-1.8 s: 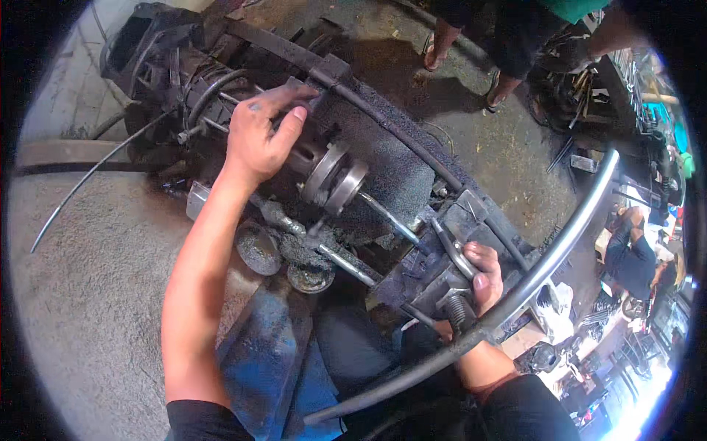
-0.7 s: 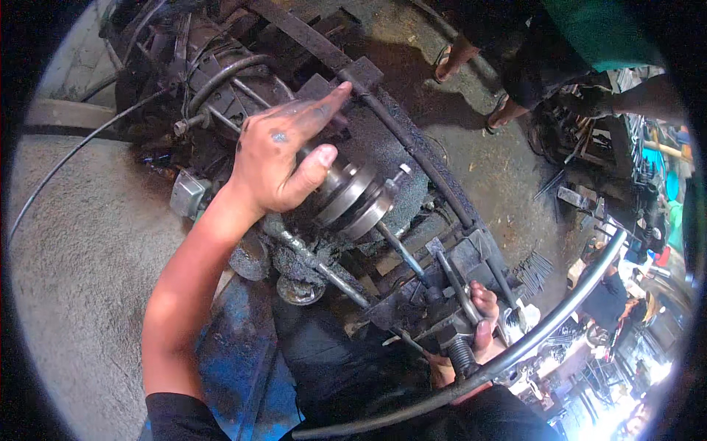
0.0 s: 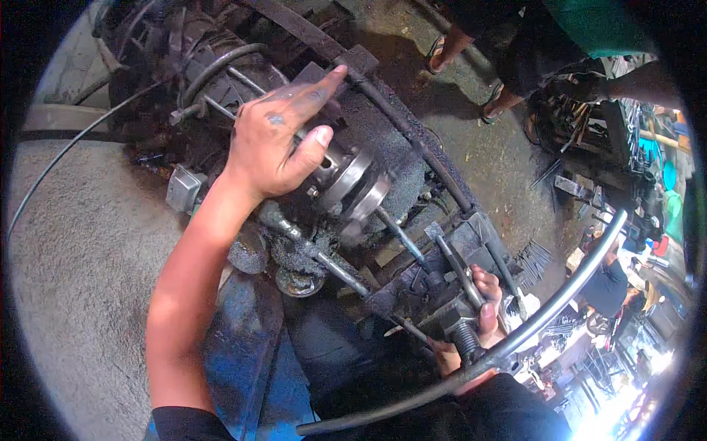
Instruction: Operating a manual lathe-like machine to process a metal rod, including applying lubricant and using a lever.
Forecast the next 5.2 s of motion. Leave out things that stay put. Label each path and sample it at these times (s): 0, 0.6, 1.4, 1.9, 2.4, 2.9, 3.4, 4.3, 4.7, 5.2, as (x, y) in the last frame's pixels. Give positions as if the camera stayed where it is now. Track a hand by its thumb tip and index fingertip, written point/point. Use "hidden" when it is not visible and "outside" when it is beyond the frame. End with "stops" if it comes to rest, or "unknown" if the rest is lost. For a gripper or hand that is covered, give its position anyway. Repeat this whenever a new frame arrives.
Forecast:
sliding vise with long steel T-handle: (492, 358) (473, 314) (442, 286) (452, 301) (453, 300) (452, 304) (451, 296) stops
green switch lever: hidden hidden (192, 228) (197, 215) (204, 208) (203, 209) (202, 212) stops
left hand: (332, 133)/(346, 70) (335, 133)/(343, 85) (211, 256)/(180, 234) (227, 251)/(192, 220) (238, 256)/(207, 212) (239, 257)/(205, 213) (240, 259)/(203, 213) (243, 262)/(205, 217) (241, 262)/(203, 216) (242, 269)/(202, 219)
right hand: (485, 311)/(474, 284) (513, 293)/(500, 268) (495, 252)/(548, 239) (510, 266)/(562, 256) (509, 266)/(561, 254) (509, 269)/(569, 259) (508, 262)/(562, 249) (510, 259)/(571, 250) (512, 254)/(571, 244) (518, 251)/(573, 244)

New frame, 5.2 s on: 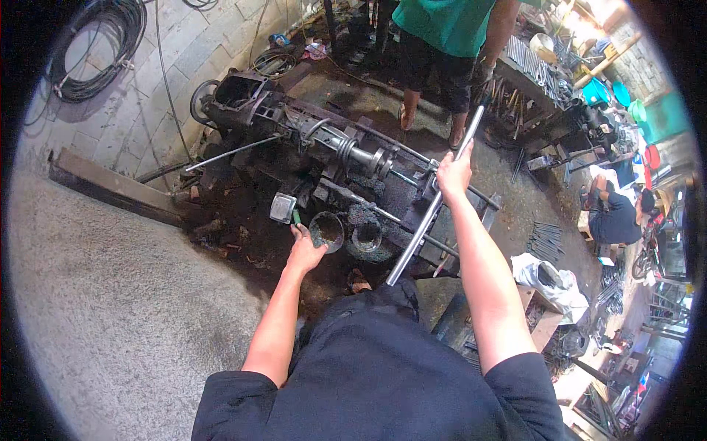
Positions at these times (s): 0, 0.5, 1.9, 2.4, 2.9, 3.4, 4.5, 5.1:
right hand: (450, 154)/(476, 140) (450, 153)/(475, 139) (445, 159)/(450, 147) (444, 158)/(449, 146) (445, 156)/(445, 147) stops

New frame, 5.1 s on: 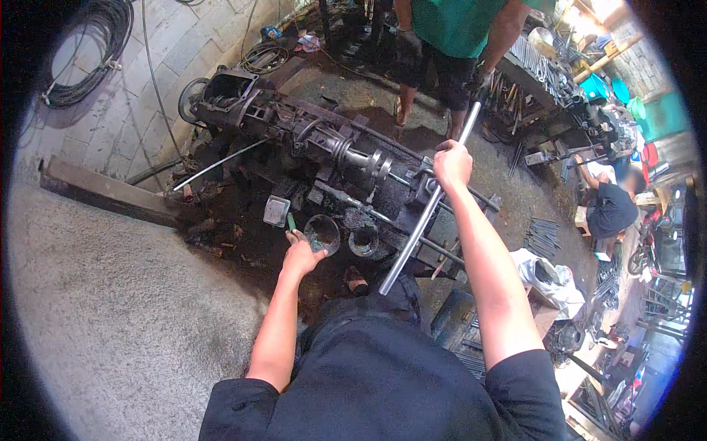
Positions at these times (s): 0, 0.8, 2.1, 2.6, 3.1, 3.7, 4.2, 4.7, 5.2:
thin metal rod: (218, 163) (218, 163) (218, 163) (218, 163) (218, 163) (218, 163) (218, 163) (218, 163) (211, 104)
sliding vise with long steel T-handle: (435, 198) (433, 197) (432, 196) (432, 196) (431, 196) (429, 196) (425, 191) (443, 179) (443, 179)
green switch lever: (291, 223) (291, 223) hidden (291, 223) (290, 223) (289, 223) (287, 235) stops
right hand: (444, 155)/(440, 148) (442, 152)/(439, 147) (440, 150)/(437, 147) (442, 148)/(437, 145) (441, 148)/(436, 145) (440, 147)/(435, 144) (430, 142)/(435, 132) (262, 174)/(264, 175) (223, 117)/(224, 118)

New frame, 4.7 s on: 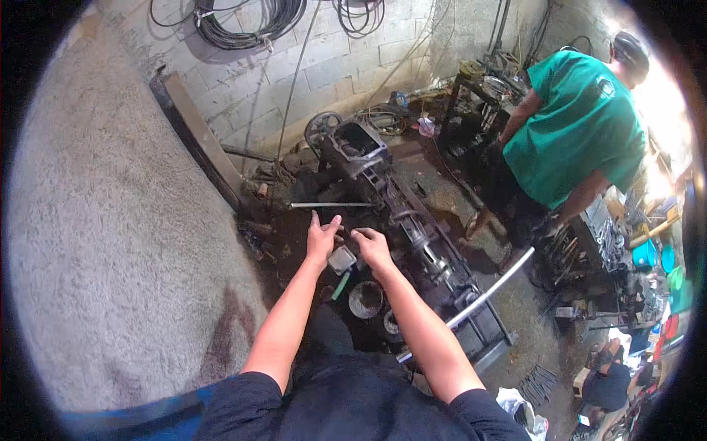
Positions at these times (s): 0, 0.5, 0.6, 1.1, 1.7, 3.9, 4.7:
thin metal rod: (330, 205) (347, 158) (339, 165) (334, 174) (361, 137) (365, 199) (342, 223)
left hand: (338, 221)/(317, 212) (312, 172)/(310, 163) (309, 145)/(302, 130) (343, 133)/(350, 116) (341, 127)/(347, 111) (335, 130)/(341, 126) (354, 225)/(364, 225)
right hand: (355, 232)/(353, 232) (346, 168)/(345, 167) (346, 167)/(344, 167) (341, 174)/(339, 177) (364, 150)/(366, 153) (362, 211)/(366, 217) (349, 233)/(344, 233)

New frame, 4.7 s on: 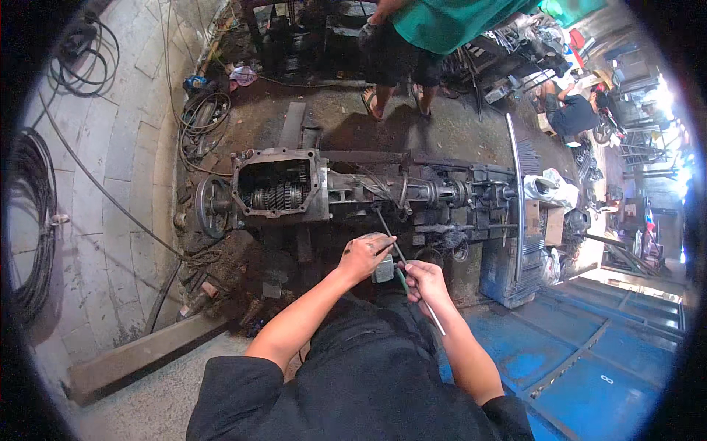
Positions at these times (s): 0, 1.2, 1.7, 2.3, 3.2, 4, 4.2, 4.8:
green switch lever: (402, 280) (394, 277) (424, 277) (410, 276) stops
left hand: (390, 248)/(394, 237) (381, 286)/(388, 282) (407, 277)/(401, 270) (419, 273)/(394, 274) (428, 276)/(393, 277) stops
right hand: (407, 263)/(399, 266) (495, 196)/(491, 188) (496, 197)/(486, 189) (496, 196)/(490, 183) (497, 196)/(508, 165) stops

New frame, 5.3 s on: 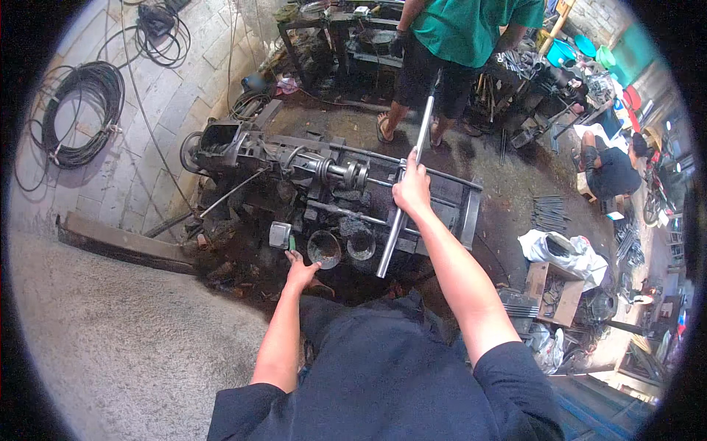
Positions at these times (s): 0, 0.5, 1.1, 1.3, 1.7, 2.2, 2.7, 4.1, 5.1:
sliding vise with long steel T-handle: (409, 187) (409, 188) (412, 189) (413, 189) (414, 189) (413, 189) (417, 189) (422, 191) (431, 194)
left hand: (321, 263)/(290, 250) (322, 263)/(291, 250) (323, 264)/(291, 251) (322, 265)/(290, 251) (322, 263)/(290, 251) (322, 265)/(289, 252) (322, 267)/(290, 253) (307, 258)/(285, 248) (301, 255)/(284, 247)
right hand: (400, 185)/(417, 149) (402, 184)/(418, 150) (404, 183)/(418, 149) (406, 183)/(417, 149) (407, 183)/(415, 151) (408, 183)/(413, 153) (410, 180)/(413, 154) (416, 181)/(416, 158) (425, 185)/(423, 163)

